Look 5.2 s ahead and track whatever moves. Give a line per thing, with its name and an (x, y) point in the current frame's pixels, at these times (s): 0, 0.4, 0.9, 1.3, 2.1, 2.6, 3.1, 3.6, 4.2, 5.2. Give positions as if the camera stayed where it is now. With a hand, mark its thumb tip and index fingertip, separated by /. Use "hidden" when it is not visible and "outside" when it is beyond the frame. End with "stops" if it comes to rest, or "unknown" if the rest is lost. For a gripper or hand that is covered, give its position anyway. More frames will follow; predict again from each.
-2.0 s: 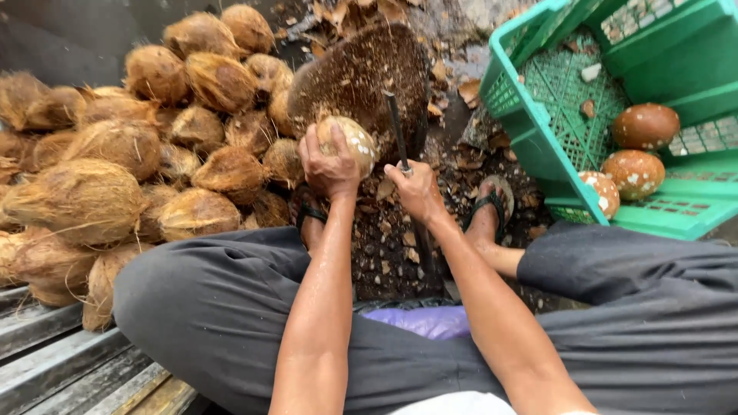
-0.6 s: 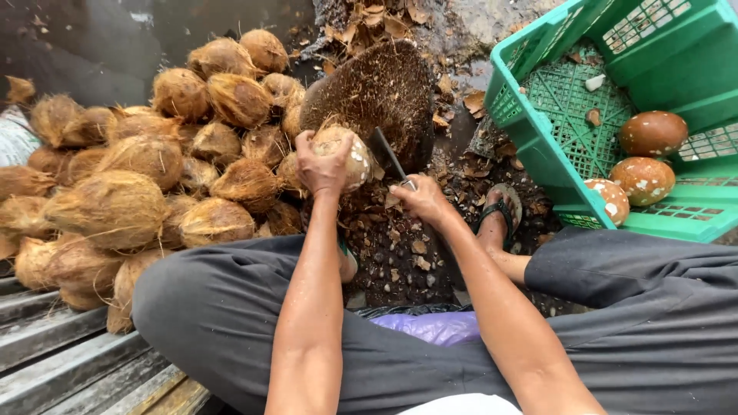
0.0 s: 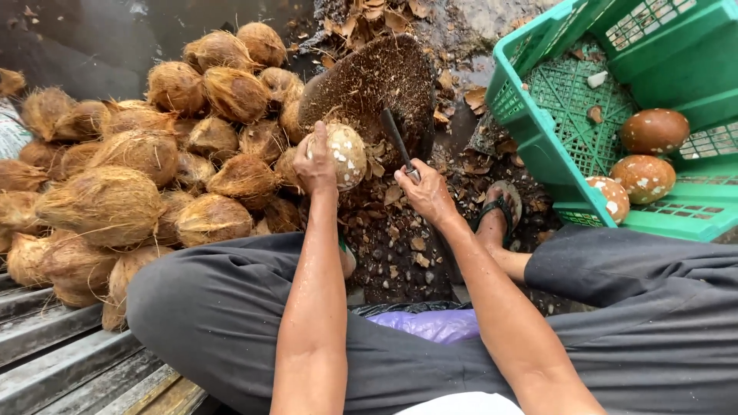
pale tan coconut with white patches: (338, 156) (350, 150) (350, 150) (347, 154) (336, 153) (349, 155) (353, 155) (356, 153) (350, 161) (355, 156)
dark steel cleaver: (398, 143) (383, 136) (379, 133) (383, 135) (379, 148) (400, 122) (402, 119) (376, 126) (402, 143) (406, 116)
left hand: (326, 133)/(320, 137) (335, 120)/(330, 129) (336, 118)/(330, 125) (334, 121)/(324, 128) (342, 125)/(309, 130) (344, 126)/(329, 140) (339, 123)/(331, 141) (343, 125)/(326, 138) (344, 137)/(324, 152) (333, 131)/(333, 135)
right hand: (397, 173)/(401, 178) (381, 165)/(390, 181) (373, 162)/(388, 185) (379, 164)/(388, 185) (375, 180)/(388, 197) (394, 158)/(403, 180) (389, 158)/(394, 179) (370, 166)/(383, 188) (399, 178)/(410, 187) (389, 158)/(395, 177)

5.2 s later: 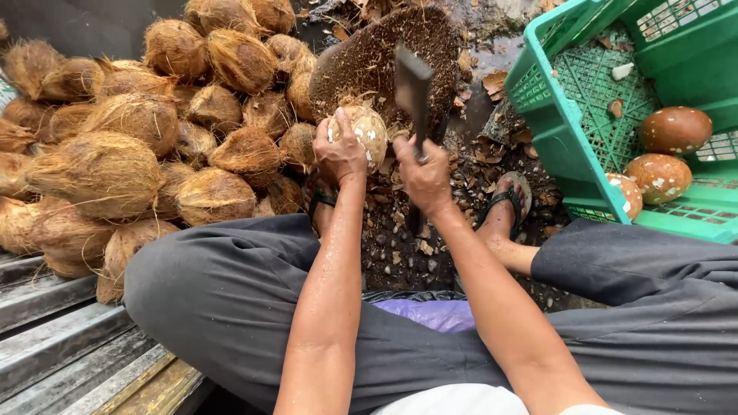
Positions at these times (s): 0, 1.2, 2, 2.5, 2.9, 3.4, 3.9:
pale tan coconut with white patches: (359, 138) (353, 144) (354, 152) (356, 148) (354, 148) (356, 146) (354, 152)
dark steel cleaver: (416, 99) (417, 90) (407, 121) (393, 135) (398, 131) (410, 108) (420, 99)
left hand: (336, 111)/(336, 116) (332, 120)/(330, 131) (360, 119)/(340, 128) (334, 116)/(341, 127) stops
right hand: (395, 144)/(400, 163) (396, 137)/(400, 159) (402, 153)/(412, 174) (396, 160)/(403, 179) (394, 161)/(404, 182) (393, 152)/(401, 176) (400, 137)/(408, 160)

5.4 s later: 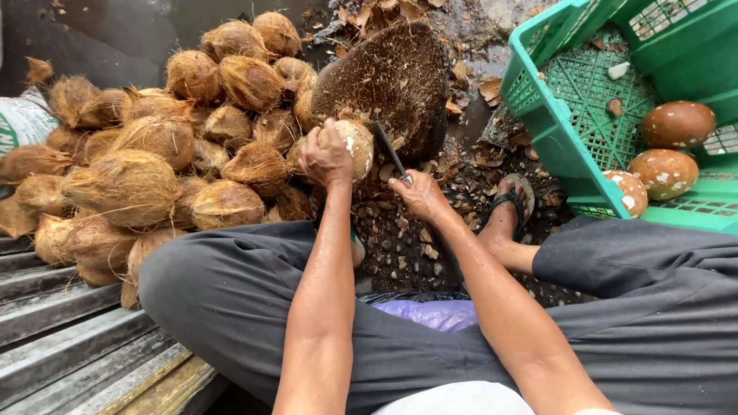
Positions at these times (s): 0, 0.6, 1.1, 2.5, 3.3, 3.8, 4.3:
dark steel cleaver: (390, 151) (369, 128) (375, 126) (364, 131) (368, 128) (394, 107) (393, 114)
left hand: (337, 122)/(323, 130) (328, 120)/(334, 127) (327, 118)/(334, 122) (315, 125)/(331, 135) (322, 127)/(330, 138) (324, 121)/(332, 135) (323, 117)/(330, 134)
right hand: (388, 182)/(402, 192) (381, 160)/(394, 175) (379, 155)/(392, 176) (369, 162)/(384, 181) (370, 161)/(384, 185) (379, 155)/(388, 177) (380, 159)/(389, 177)

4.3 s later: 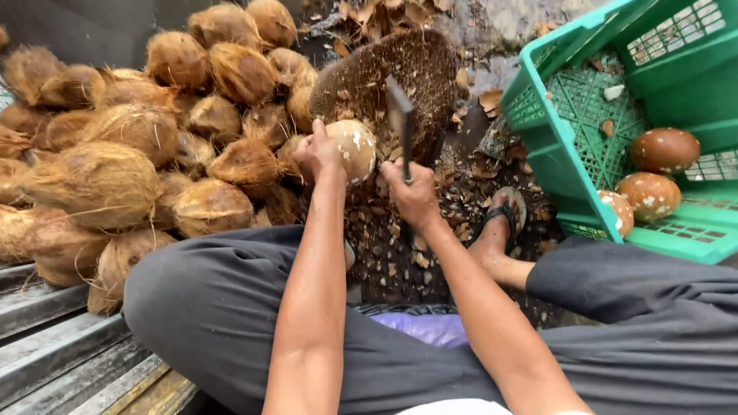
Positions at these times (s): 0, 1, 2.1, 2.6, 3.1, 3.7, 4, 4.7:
dark steel cleaver: (402, 122) (392, 142) (387, 141) (387, 128) (379, 151) (399, 130) (395, 126) (386, 148)
left hand: (324, 116)/(329, 134) (315, 118)/(312, 137) (327, 121)/(330, 123) (331, 123)/(331, 124) (350, 121)/(330, 133) (359, 121)/(334, 126) (349, 127)/(333, 133) (349, 130)/(336, 132)

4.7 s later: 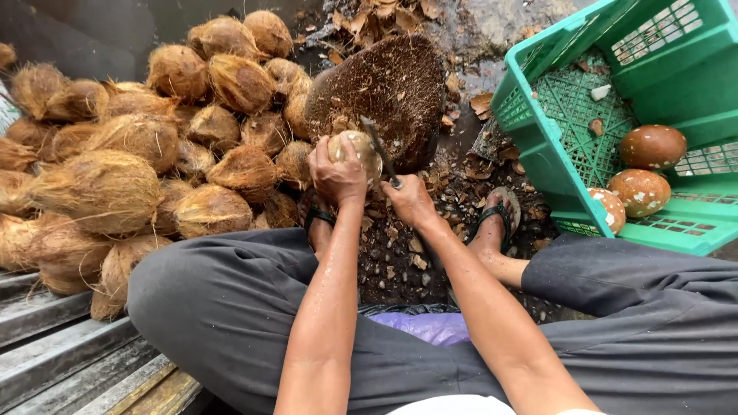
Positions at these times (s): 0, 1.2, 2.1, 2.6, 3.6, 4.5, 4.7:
dark steel cleaver: (381, 150) (389, 164) (396, 149) (389, 160) (380, 149) (394, 157) (405, 152)
right hand: (380, 176)/(392, 197) (387, 193)/(398, 210) (389, 179)/(401, 200) (379, 196)/(392, 213) (383, 180)/(391, 199) (391, 189)/(401, 199) (404, 183)/(408, 192)

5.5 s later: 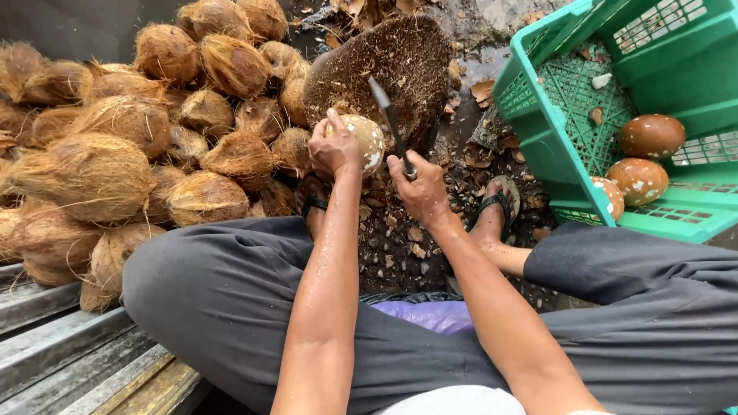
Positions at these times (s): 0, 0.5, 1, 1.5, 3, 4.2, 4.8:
dark steel cleaver: (390, 121) (393, 131) (378, 126) (392, 122) (402, 122) (385, 145) (399, 127)
left hand: (330, 112)/(334, 122) (342, 106)/(331, 124) (339, 109)/(331, 128) (337, 107)/(327, 124) (346, 118)/(329, 115) (352, 117)/(331, 122) (345, 113)/(340, 111)
right hand: (388, 159)/(396, 181) (388, 162)/(399, 184) (374, 157)/(387, 181) (389, 147)/(398, 176) (392, 160)/(401, 183) (382, 174)/(395, 193) (391, 161)/(398, 181)

